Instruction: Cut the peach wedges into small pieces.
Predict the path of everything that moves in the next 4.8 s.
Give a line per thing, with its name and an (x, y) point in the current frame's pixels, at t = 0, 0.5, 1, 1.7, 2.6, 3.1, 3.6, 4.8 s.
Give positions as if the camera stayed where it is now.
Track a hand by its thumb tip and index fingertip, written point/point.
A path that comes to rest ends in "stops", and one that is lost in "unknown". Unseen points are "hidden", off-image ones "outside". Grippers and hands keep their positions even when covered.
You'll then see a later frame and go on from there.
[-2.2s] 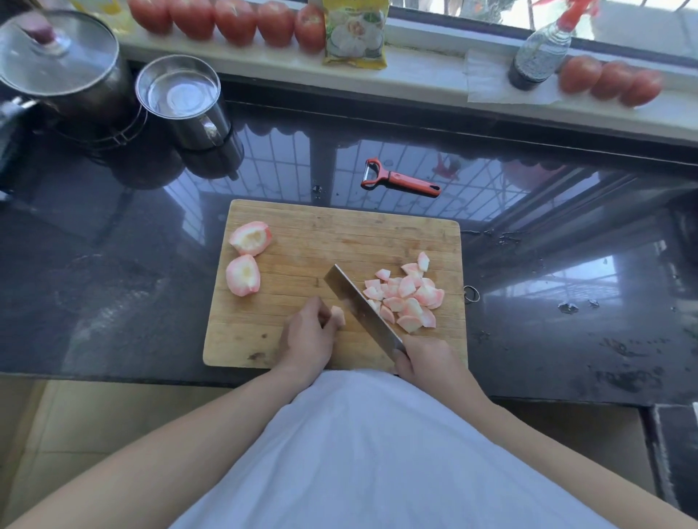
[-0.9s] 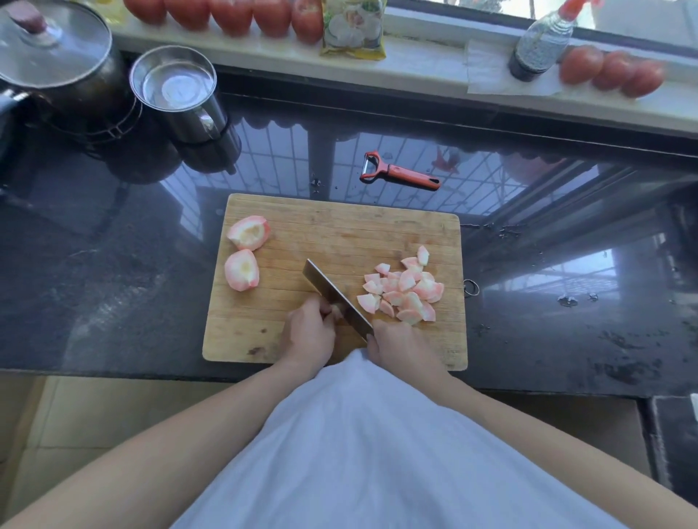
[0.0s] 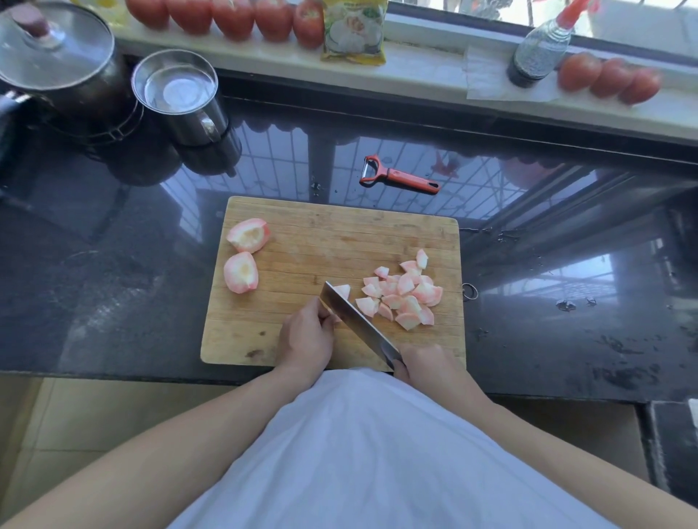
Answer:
cleaver with wooden handle: (363, 326) (345, 306) (401, 306) (436, 325) (384, 316) (399, 299) (365, 310) (366, 317)
peach wedge: (241, 273) (241, 273) (241, 273) (241, 273) (244, 272) (289, 301) (332, 310) (333, 309)
small peach piece: (332, 314) (330, 317) (343, 304) hidden hidden hidden hidden hidden
pile of chopped peach pieces: (404, 293) (404, 293) (404, 293) (414, 284) (413, 294) (421, 288) (408, 292) (408, 292)
left hand: (328, 312)/(329, 321) (326, 315)/(326, 321) (343, 302)/(344, 307) (386, 316)/(402, 309) (234, 252)/(228, 245) (289, 298)/(288, 280) (332, 307)/(324, 308) (337, 304)/(321, 304)
right hand: (399, 356)/(404, 367) (376, 338)/(380, 346) (440, 338)/(438, 347) (482, 356)/(462, 347) (418, 346)/(399, 332) (423, 334)/(404, 333) (404, 348)/(399, 353) (407, 350)/(404, 355)

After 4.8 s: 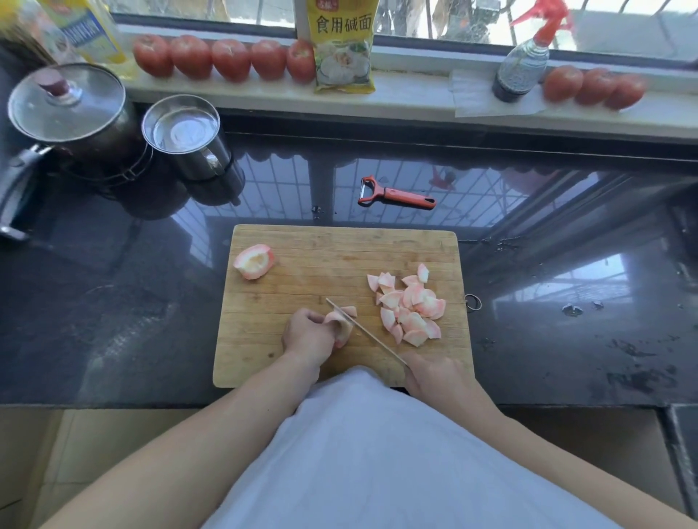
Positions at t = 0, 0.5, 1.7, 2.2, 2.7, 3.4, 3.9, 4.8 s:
cleaver with wooden handle: (370, 334) (344, 314) (337, 316) (370, 324) (363, 334) (371, 342) (354, 312) (361, 333)
right hand: (412, 365)/(409, 369) (397, 361)/(392, 363) (396, 384)/(391, 370) (405, 359)/(405, 364) (402, 367)/(389, 361) (407, 376)/(399, 367) (387, 366)/(387, 357) (401, 362)/(398, 361)

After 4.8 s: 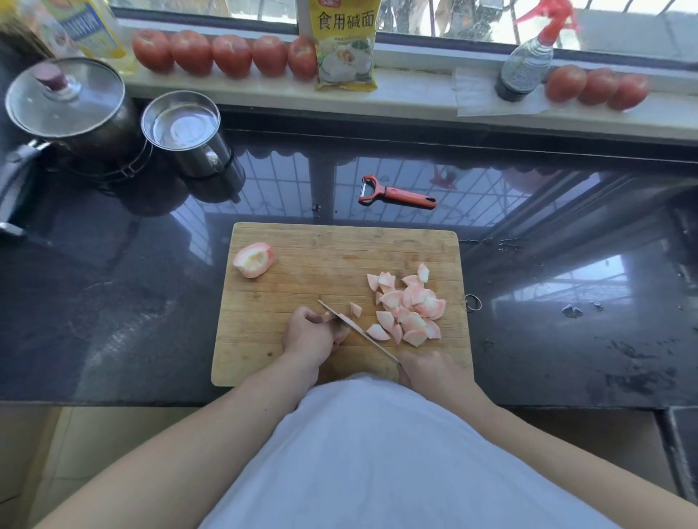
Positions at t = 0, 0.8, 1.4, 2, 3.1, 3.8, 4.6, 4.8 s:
cleaver with wooden handle: (361, 333) (377, 327) (370, 337) (365, 335) (370, 329) (388, 321) (444, 324) (442, 334)
peach wedge: (336, 328) (337, 327) (340, 326) (340, 327) (339, 329) (324, 319) (329, 318) (329, 318)
pile of chopped peach pieces: (409, 308) (409, 308) (409, 308) (409, 308) (409, 308) (409, 308) (409, 308) (424, 294)
left hand: (350, 322)/(327, 323) (336, 317)/(331, 319) (340, 312)/(328, 320) (346, 316)/(332, 320) (337, 315)/(329, 320) (329, 324)/(328, 295) (409, 326)/(428, 321) (418, 311)/(424, 306)
right hand: (401, 363)/(398, 362) (410, 360)/(412, 365) (411, 366)/(407, 367) (402, 364)/(405, 369) (408, 359)/(406, 367) (417, 354)/(419, 342) (486, 358)/(468, 335) (487, 369)/(470, 347)

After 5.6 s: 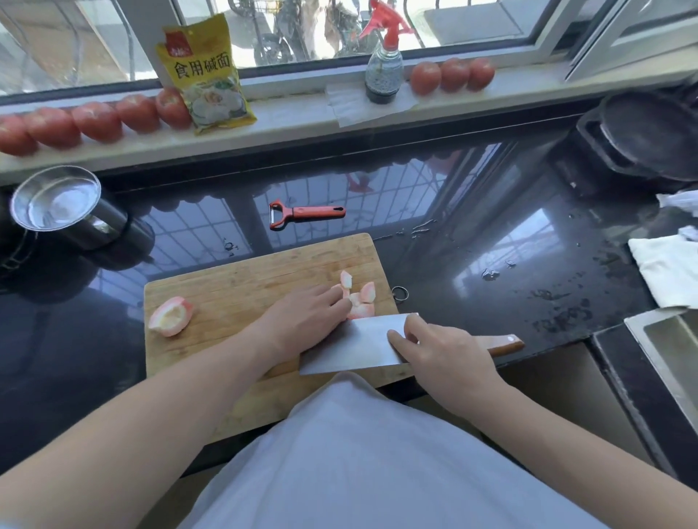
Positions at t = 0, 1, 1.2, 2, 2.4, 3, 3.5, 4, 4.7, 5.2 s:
cleaver with wooden handle: (365, 344) (286, 346) (282, 348) (278, 352) (267, 347) (277, 355) (267, 336) (271, 353) (275, 355) (256, 336)
pile of chopped peach pieces: (356, 301) (335, 316) stops
left hand: (327, 321)/(330, 318) (264, 348)/(253, 350) (263, 350)/(251, 356) (262, 352)/(250, 358) (256, 356)/(253, 358) (262, 350)/(250, 358) (252, 360)/(250, 359) (261, 355)/(252, 359) (261, 355)/(253, 360) (254, 364)/(252, 360)
right hand: (440, 362)/(415, 345) (326, 376)/(330, 390) (326, 376)/(330, 390) (321, 379)/(324, 390) (313, 375)/(308, 381) (324, 382)/(323, 391) (311, 367)/(311, 378) (320, 379)/(319, 388) (322, 386)/(323, 395) (300, 366)/(295, 378)

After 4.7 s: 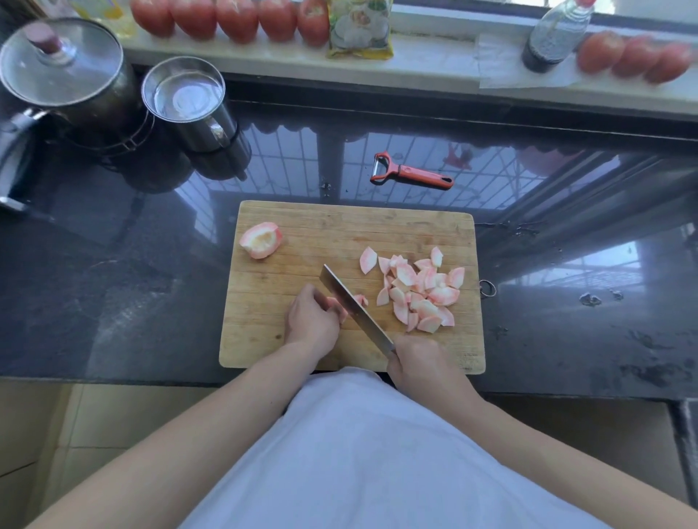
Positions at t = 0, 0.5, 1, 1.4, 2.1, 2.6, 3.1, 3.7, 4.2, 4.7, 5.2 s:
cleaver with wooden handle: (359, 311) (343, 287) (360, 315) (333, 289) (362, 317) (344, 290) (359, 320) (356, 314) (367, 327) (329, 292) (369, 308)
left hand: (338, 306)/(329, 307) (329, 312)/(329, 307) (338, 308)/(327, 308) (332, 304)/(328, 302) (338, 304)/(328, 307) (332, 300)/(326, 306) (337, 302)/(326, 306) (334, 305)/(326, 308) (337, 307)/(326, 308) (333, 313)/(324, 305) (333, 304)/(320, 319)
right hand: (397, 357)/(400, 367) (380, 330)/(371, 339) (398, 357)/(399, 368) (377, 330)/(371, 339) (398, 358)/(402, 368) (380, 333)/(379, 348) (399, 357)/(402, 367) (394, 357)/(400, 371) (409, 367)/(416, 381) (371, 333)/(368, 341) (398, 348)/(409, 367)

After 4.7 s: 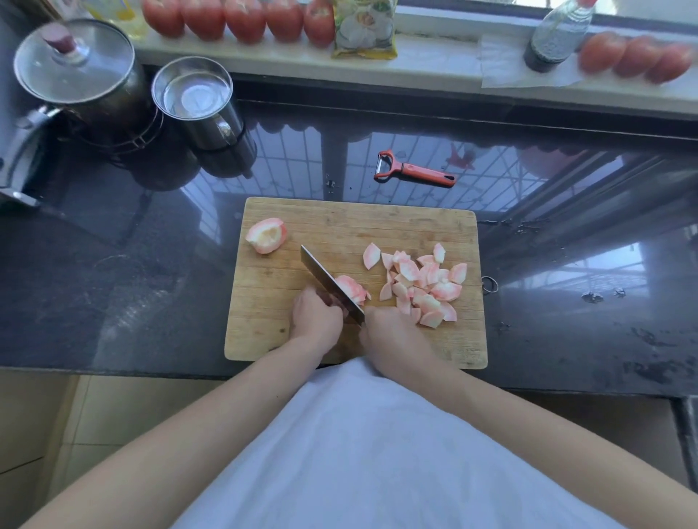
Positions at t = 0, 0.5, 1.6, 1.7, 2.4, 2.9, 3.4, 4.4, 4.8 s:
cleaver with wooden handle: (334, 286) (373, 301) (349, 300) (360, 304) (379, 315) (392, 290) (370, 317) (377, 329) (366, 325)
peach wedge: (336, 304) (337, 307) (337, 315) (337, 315) (330, 308) (328, 311) (349, 316) stops
left hand: (337, 307)/(329, 299) (337, 298)/(324, 313) (334, 309)/(342, 327) (335, 313)/(349, 332) (335, 312)/(339, 328) (334, 310)/(335, 332) (347, 314)/(355, 336) stops
right hand: (375, 326)/(372, 334) (401, 340)/(412, 359) (385, 339)/(385, 348) (395, 342)/(398, 353) (411, 357)/(420, 373) (419, 324)/(417, 330) (407, 356)/(418, 374) (415, 362)/(418, 371) (409, 368)/(407, 367)

